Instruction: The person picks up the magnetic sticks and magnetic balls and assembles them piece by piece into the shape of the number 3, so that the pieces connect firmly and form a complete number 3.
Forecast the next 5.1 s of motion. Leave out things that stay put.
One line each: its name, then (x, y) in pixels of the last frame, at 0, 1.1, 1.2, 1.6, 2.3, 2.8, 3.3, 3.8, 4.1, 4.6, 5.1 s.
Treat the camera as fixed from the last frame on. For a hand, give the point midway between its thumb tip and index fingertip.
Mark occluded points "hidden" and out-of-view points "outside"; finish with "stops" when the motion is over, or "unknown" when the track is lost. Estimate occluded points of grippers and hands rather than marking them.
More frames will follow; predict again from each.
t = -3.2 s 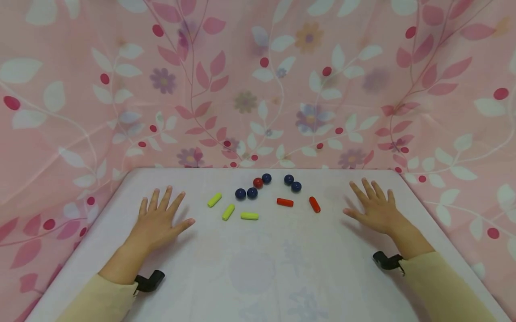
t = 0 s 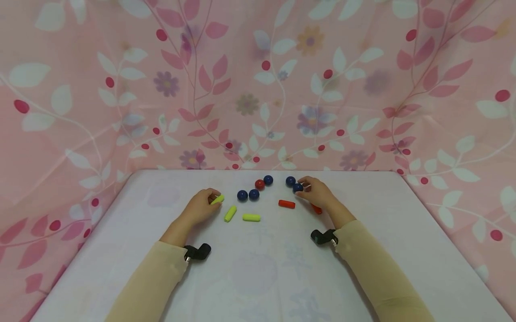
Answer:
yellow magnetic stick: (217, 201) (217, 202) (219, 201) (222, 202) (237, 214) (252, 226) (264, 235) (269, 237) (270, 238) (274, 240) (275, 241)
blue magnetic ball: (298, 189) (300, 189) (301, 189) (300, 192) (298, 206) (293, 220) (290, 229) (288, 235) stops
left hand: (218, 200) (217, 201) (217, 200) (221, 203) (237, 216) (251, 229) (263, 236) (268, 238) (270, 239) (273, 240) (274, 241)
right hand: (296, 188) (299, 189) (299, 189) (299, 193) (296, 209) (292, 224) (287, 232) (285, 237) (284, 240) stops

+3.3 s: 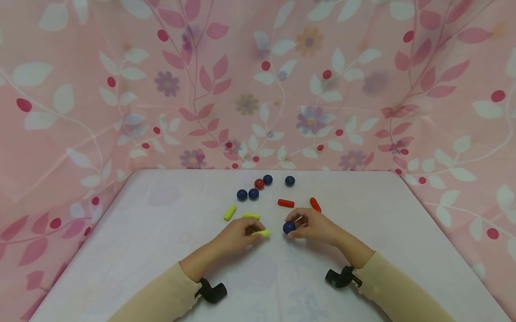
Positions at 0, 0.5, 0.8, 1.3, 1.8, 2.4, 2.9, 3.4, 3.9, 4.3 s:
yellow magnetic stick: (263, 233) (268, 235) (269, 236) (273, 238) stops
blue magnetic ball: (289, 227) (287, 233) (287, 235) (287, 236) stops
left hand: (263, 234) (267, 236) (269, 238) (272, 238) (273, 239) (274, 240) (271, 239) (260, 217) (247, 195) (242, 188)
right hand: (286, 231) (284, 236) (284, 238) (283, 240) stops

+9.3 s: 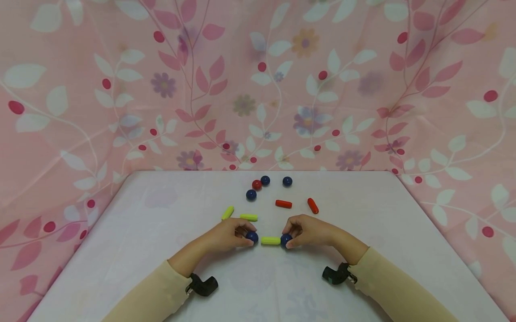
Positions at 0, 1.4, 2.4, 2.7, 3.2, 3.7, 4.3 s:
right hand: (284, 243) (285, 243) (305, 220) (311, 208) (311, 202) (310, 200) (307, 203)

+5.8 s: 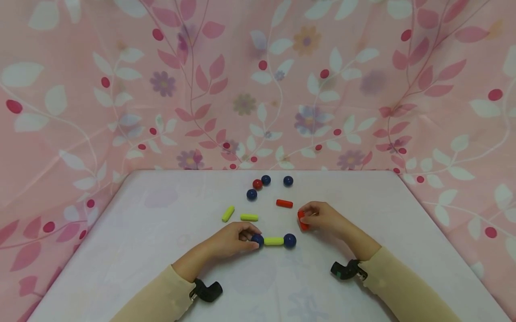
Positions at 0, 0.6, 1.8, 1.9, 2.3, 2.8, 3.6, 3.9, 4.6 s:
red magnetic stick: (302, 220) (293, 221) (288, 223) stops
right hand: (299, 217) (289, 219) (285, 222) (285, 222) (288, 220) (292, 215) (296, 194) (295, 190) (293, 181)

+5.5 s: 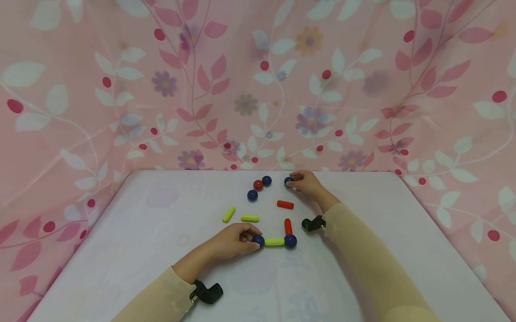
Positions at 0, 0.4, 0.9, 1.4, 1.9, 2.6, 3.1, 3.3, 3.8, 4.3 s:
blue magnetic ball: (289, 182) (289, 182) (292, 185) (294, 189) (295, 194) (292, 204) (291, 209) stops
left hand: (258, 242) (259, 243) (259, 243) (259, 242) (260, 241) (272, 239) (282, 241) (282, 242) (284, 243) (289, 242)
right hand: (287, 180) (287, 181) (289, 184) (293, 188) (293, 194) (290, 204) (287, 210) stops

